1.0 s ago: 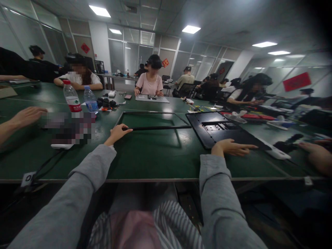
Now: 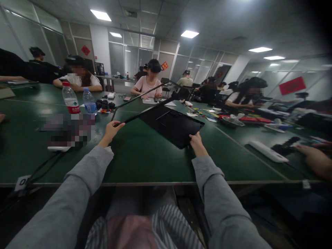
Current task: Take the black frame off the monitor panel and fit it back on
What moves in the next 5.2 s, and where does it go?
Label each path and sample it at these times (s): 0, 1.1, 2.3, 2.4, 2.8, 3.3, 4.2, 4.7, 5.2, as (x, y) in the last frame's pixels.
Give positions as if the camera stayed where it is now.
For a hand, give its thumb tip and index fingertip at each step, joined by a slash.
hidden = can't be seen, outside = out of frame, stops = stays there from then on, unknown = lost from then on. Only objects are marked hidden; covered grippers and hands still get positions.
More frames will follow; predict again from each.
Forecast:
black rectangular monitor frame: (147, 101) (155, 121) (150, 125) (150, 125) (150, 125) (151, 127) (191, 124) (219, 131) (222, 124)
black monitor back panel: (172, 122) (155, 124) (151, 125) (151, 126) (151, 126) (152, 128) (191, 126) (219, 132) (218, 132)
left hand: (125, 123)/(121, 124) (133, 134)/(129, 132) (119, 126)/(117, 128) (119, 126)/(117, 128) (119, 126)/(117, 128) (117, 126)/(116, 127) (114, 126)/(114, 122) stops
right hand: (185, 132)/(188, 124) (189, 131)/(187, 126) (183, 133)/(184, 127) (183, 133)/(183, 127) (185, 134)/(184, 128) (183, 134)/(184, 129) (209, 137)/(219, 136) (224, 145)/(240, 147) (224, 142)/(241, 136)

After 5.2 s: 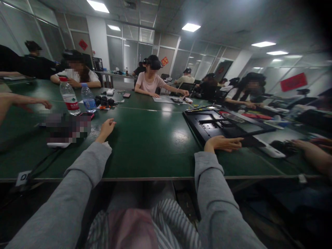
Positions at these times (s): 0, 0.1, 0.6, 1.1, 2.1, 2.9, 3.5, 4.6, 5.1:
black rectangular monitor frame: (222, 120) (222, 115) (181, 107) (151, 117) (147, 125) (149, 125) (151, 123) (154, 114) (156, 110)
black monitor back panel: (218, 128) (218, 128) (218, 128) (218, 128) (218, 128) (218, 128) (218, 128) (217, 129) (181, 124)
left hand: (114, 122)/(114, 119) (114, 122)/(113, 119) (114, 120)/(112, 116) (117, 121)/(117, 121) (115, 127)/(113, 127) unknown
right hand: (223, 138)/(241, 132) (221, 136)/(242, 132) (199, 122)/(207, 113) (186, 126)/(190, 122) (182, 134)/(180, 128) (182, 134)/(181, 127) (183, 131)/(182, 126) (207, 129)/(216, 121) unknown

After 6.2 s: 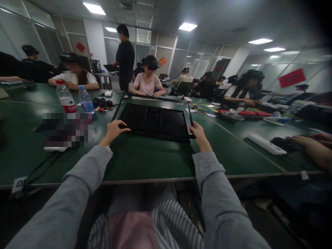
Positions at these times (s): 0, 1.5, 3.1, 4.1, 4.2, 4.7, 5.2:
black rectangular monitor frame: (154, 115) (148, 123) (151, 126) (199, 121) (207, 122) (217, 125) (198, 116)
black monitor back panel: (154, 120) (149, 123) (151, 127) (199, 123) (207, 124) (217, 126) (215, 126)
left hand: (130, 129)/(126, 126) (114, 123)/(111, 126) (116, 124)/(112, 126) (111, 124)/(112, 122) (111, 124)/(111, 122) (111, 124)/(112, 122) (117, 123)/(119, 123)
right hand: (188, 122)/(190, 122) (181, 129)/(182, 124) unknown

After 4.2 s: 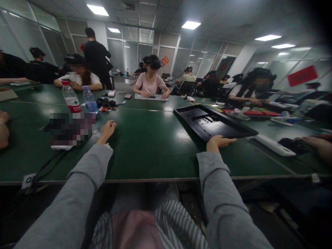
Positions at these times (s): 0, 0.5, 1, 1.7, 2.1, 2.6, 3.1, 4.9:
black rectangular monitor frame: (211, 122) (220, 125) (201, 116) (176, 105) (153, 118) (148, 121) (150, 124) (151, 106)
black monitor back panel: (211, 124) (220, 127) (218, 126) (218, 126) (218, 126) (218, 126) (218, 126) (187, 119)
left hand: (114, 124)/(114, 121) (114, 124)/(115, 122) (120, 123)/(121, 123) (118, 121)/(117, 118) (115, 122)/(114, 119) (114, 124)/(115, 125) (117, 126)/(116, 126) (128, 122)/(123, 123)
right hand: (220, 140)/(236, 140) (220, 132)/(231, 125) unknown

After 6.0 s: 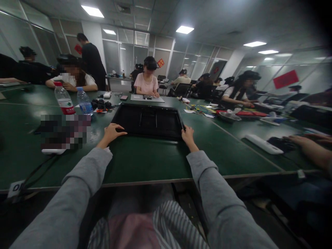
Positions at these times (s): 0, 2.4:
left hand: (127, 133)/(123, 131) (114, 126)/(114, 125)

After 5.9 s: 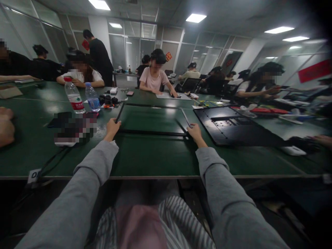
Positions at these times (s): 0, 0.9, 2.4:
left hand: (119, 122)/(116, 119) (121, 124)/(120, 123) (135, 127)/(131, 127)

